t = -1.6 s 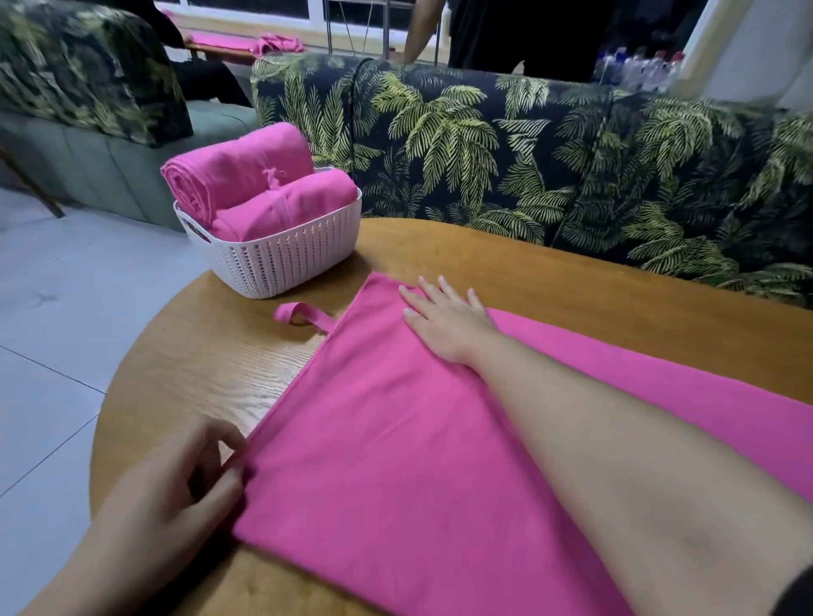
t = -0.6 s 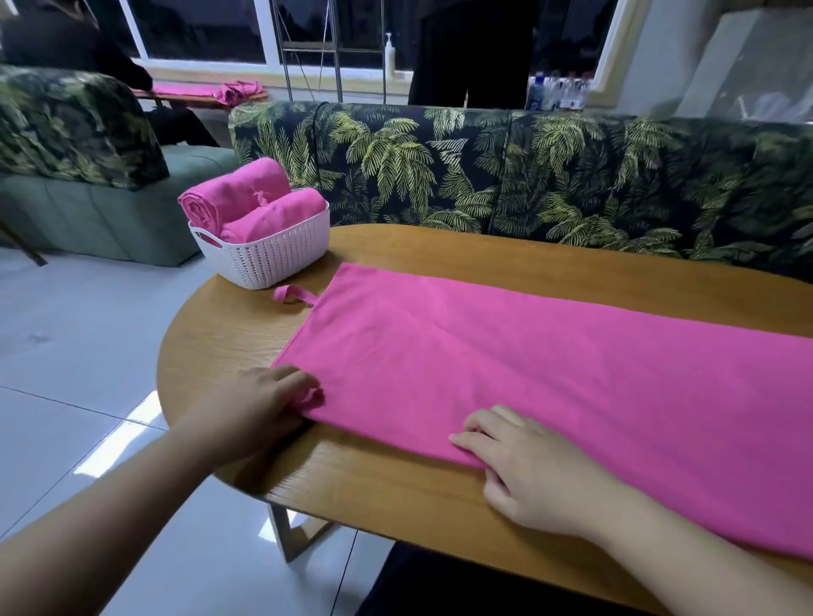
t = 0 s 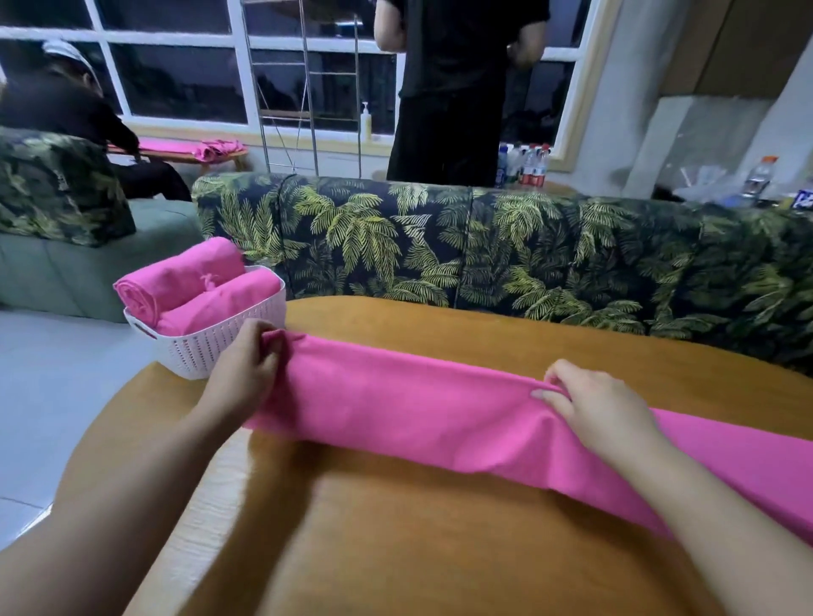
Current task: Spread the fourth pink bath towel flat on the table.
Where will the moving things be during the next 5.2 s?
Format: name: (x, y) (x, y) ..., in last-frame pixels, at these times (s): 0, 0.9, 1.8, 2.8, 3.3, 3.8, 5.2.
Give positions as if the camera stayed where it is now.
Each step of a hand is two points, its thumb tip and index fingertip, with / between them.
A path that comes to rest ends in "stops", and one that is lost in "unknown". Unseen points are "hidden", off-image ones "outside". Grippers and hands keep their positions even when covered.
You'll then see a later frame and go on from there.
pink bath towel with loop strap: (546, 438) (543, 425) (519, 457) (539, 445) (507, 436) (512, 439) (526, 447)
left hand: (279, 346)/(277, 343) (511, 418)/(496, 415) (662, 477)/(641, 472) (634, 429)/(606, 417) (519, 410)/(496, 403) (536, 409)/(502, 414) (418, 388)/(411, 386)
right hand: (529, 389)/(544, 388) (649, 433)/(670, 443) outside outside (705, 450)/(706, 434) (746, 446)/(738, 452) (575, 417)/(581, 393)

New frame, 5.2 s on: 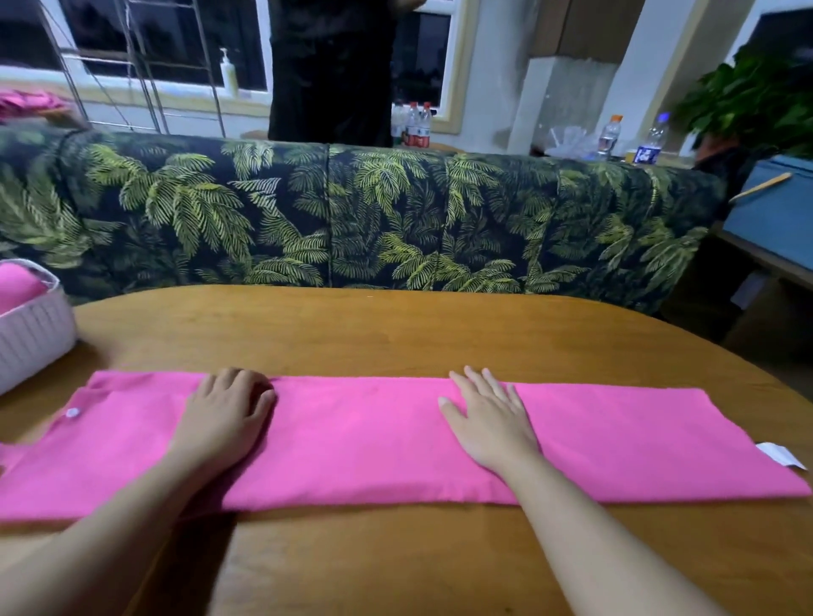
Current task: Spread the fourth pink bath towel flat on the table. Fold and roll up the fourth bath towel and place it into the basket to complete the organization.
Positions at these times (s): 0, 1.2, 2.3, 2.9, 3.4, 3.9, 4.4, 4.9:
pink bath towel with loop strap: (387, 441) (366, 451) (348, 463) (375, 454) (375, 454) (405, 409) (452, 406) (421, 387)
left hand: (267, 390)/(262, 388) (236, 401)/(207, 403) (223, 420)/(226, 398) (188, 435)/(179, 403) (444, 463)/(435, 400) (434, 411)/(445, 379) (399, 389)/(352, 358) (374, 375)/(330, 340)
right hand: (442, 394)/(451, 365) (413, 375)/(403, 376) (275, 429)/(272, 403) (435, 406)/(440, 371) (537, 402)/(541, 371) (648, 409)/(664, 387) (586, 452)/(588, 410) (466, 405)/(455, 375)

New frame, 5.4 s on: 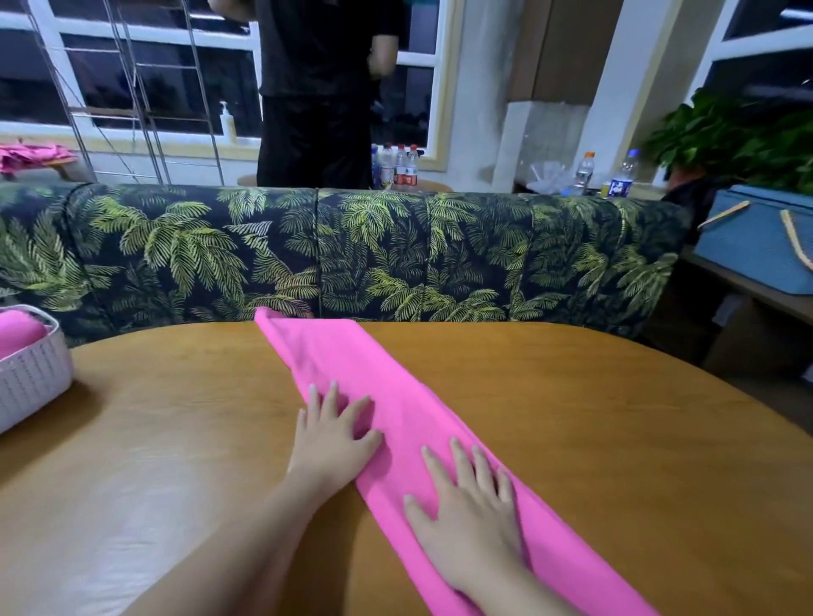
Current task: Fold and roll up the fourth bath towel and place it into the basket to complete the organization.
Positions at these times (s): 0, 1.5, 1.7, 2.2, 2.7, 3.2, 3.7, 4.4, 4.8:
pink bath towel with loop strap: (413, 438) (389, 465) (384, 494) (378, 556) (382, 571) (383, 529) (381, 523) (375, 586) (376, 579)
left hand: (383, 429)/(371, 391) (377, 569)/(375, 528) outside/(395, 613) outside outside outside outside outside outside
right hand: (409, 491)/(425, 432) (385, 573)/(392, 499) outside outside outside outside outside outside outside

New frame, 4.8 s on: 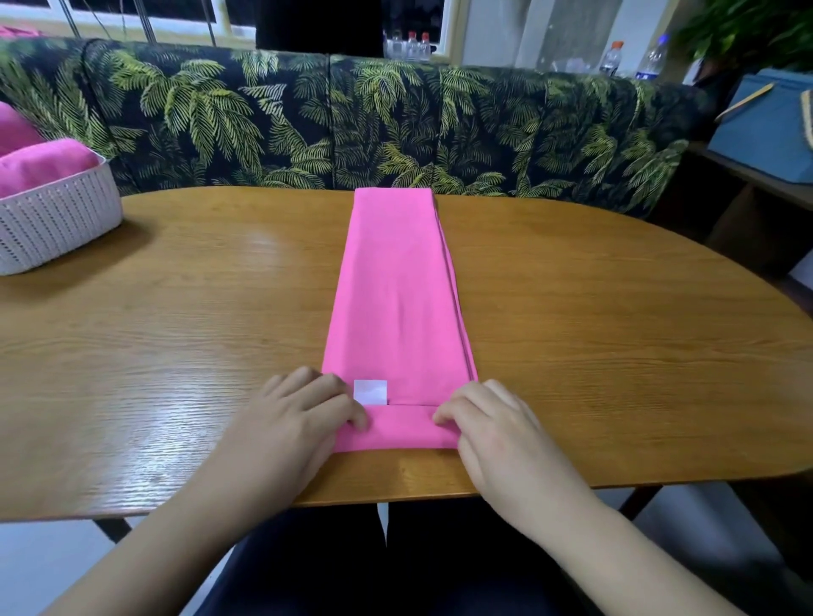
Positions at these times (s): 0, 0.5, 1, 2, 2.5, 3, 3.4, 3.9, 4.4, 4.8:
pink bath towel with loop strap: (396, 305) (400, 302) (398, 312) (399, 310) (400, 305) (398, 310) (399, 303) (404, 318) (401, 308) (397, 321)
left hand: (342, 428)/(364, 425) (355, 405)/(347, 382) (350, 399)/(338, 396) (334, 389)/(345, 387) (340, 386)/(345, 363) (339, 375)/(351, 375) (358, 412)/(355, 358) (346, 372)/(357, 366) (362, 416)/(357, 353) (353, 355)/(359, 345)
right hand: (458, 432)/(434, 425) (453, 408)/(449, 400) (456, 402)/(459, 399) (455, 387)/(463, 387) (457, 388)/(451, 374) (462, 379)/(464, 382) (436, 406)/(438, 350) (463, 367)/(458, 384) (438, 401)/(441, 341) (461, 340)/(459, 356)

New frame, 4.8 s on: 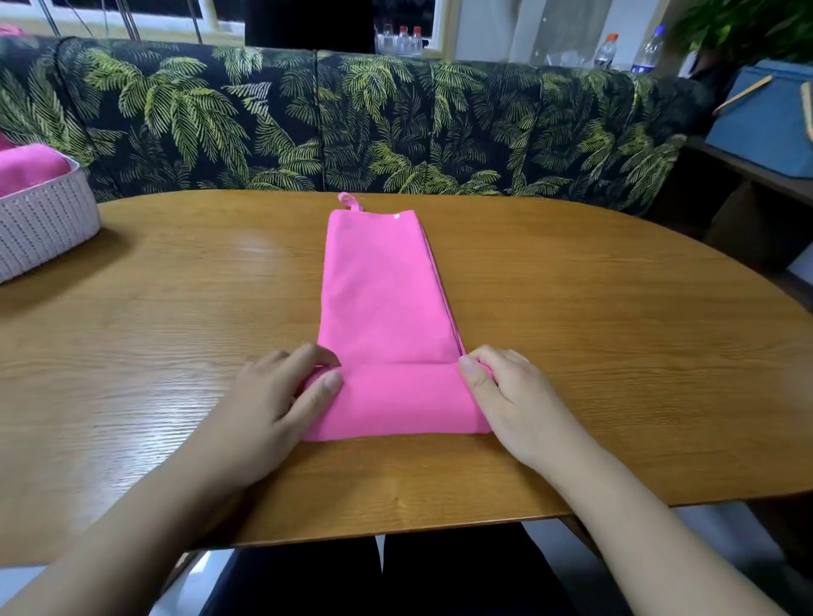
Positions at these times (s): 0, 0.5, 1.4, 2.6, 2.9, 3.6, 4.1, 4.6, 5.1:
pink bath towel with loop strap: (387, 337) (383, 318) (379, 246) (371, 220) (400, 288) (400, 315) (386, 289) (379, 262) (392, 304)
left hand: (339, 380)/(348, 364) (369, 338)/(359, 322) (387, 319)/(374, 282) (371, 282)/(359, 237) (398, 339)/(387, 295) (341, 299)/(361, 295) (303, 296)/(321, 314) (332, 308)/(323, 275) (376, 319)/(374, 287)
right hand: (456, 358)/(454, 371) (413, 371)/(420, 335) (381, 318)/(396, 250) (377, 284)/(396, 237) (403, 333)/(421, 295) (389, 371)/(386, 282) (371, 347)/(375, 281) (375, 313)/(401, 258) (358, 374)/(378, 302)

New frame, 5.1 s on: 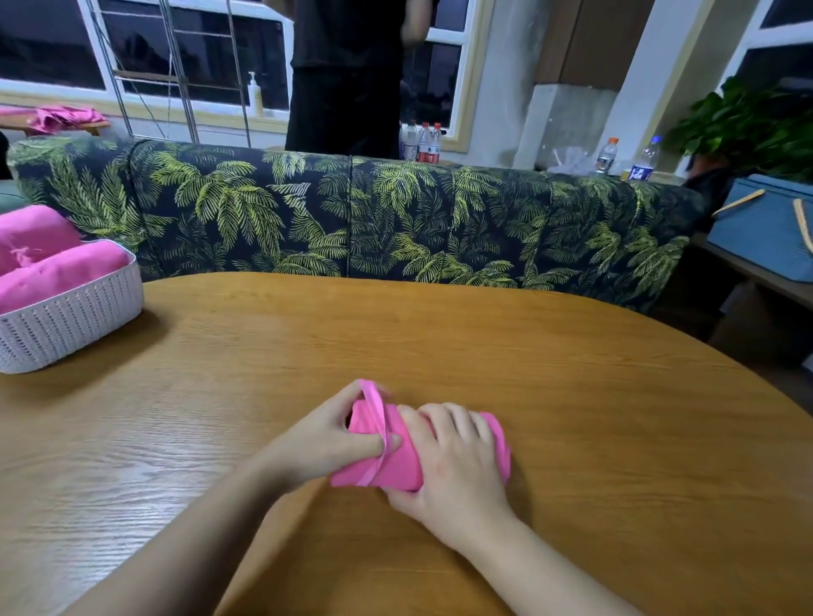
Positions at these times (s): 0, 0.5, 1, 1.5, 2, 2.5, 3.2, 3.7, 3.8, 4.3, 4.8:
pink bath towel with loop strap: (422, 447) (425, 451) (339, 393) (269, 347) (357, 342) (491, 389) (450, 391) stops
white plastic basket: (61, 318) (61, 318) (61, 318) (58, 309) (153, 335) (323, 398) (319, 382) stops
rolled pink towel: (30, 234) (30, 234) (30, 234) outside (110, 241) (341, 311) (335, 293) (461, 315) (462, 326) (464, 338) (464, 338)
rolled pink towel: (60, 274) (60, 274) (60, 274) (54, 282) (150, 306) (285, 347) (286, 331) (294, 332) (295, 331) (263, 300) (268, 308)
rolled pink towel: hidden hidden hidden hidden hidden (338, 374) (336, 350) (336, 350) (336, 350) (325, 345) (330, 340)
left hand: (399, 439)/(398, 401) (411, 414)/(439, 385) (304, 403)/(284, 385) (65, 308)/(54, 290) (147, 301)/(130, 342) (276, 327)/(263, 365) (309, 361)/(304, 308) (302, 359)/(303, 308) (295, 359)/(297, 309) (233, 298)/(228, 239) (234, 309)/(231, 249)
right hand: (377, 490)/(400, 413) (424, 500)/(437, 430) (337, 415)/(364, 392) (272, 375)/(306, 342) (358, 366)/(387, 349) (471, 405)/(526, 394) (317, 336)/(347, 282) (454, 349)/(471, 319) (452, 351)/(465, 335) (270, 367)/(310, 348) (322, 376)/(341, 323)

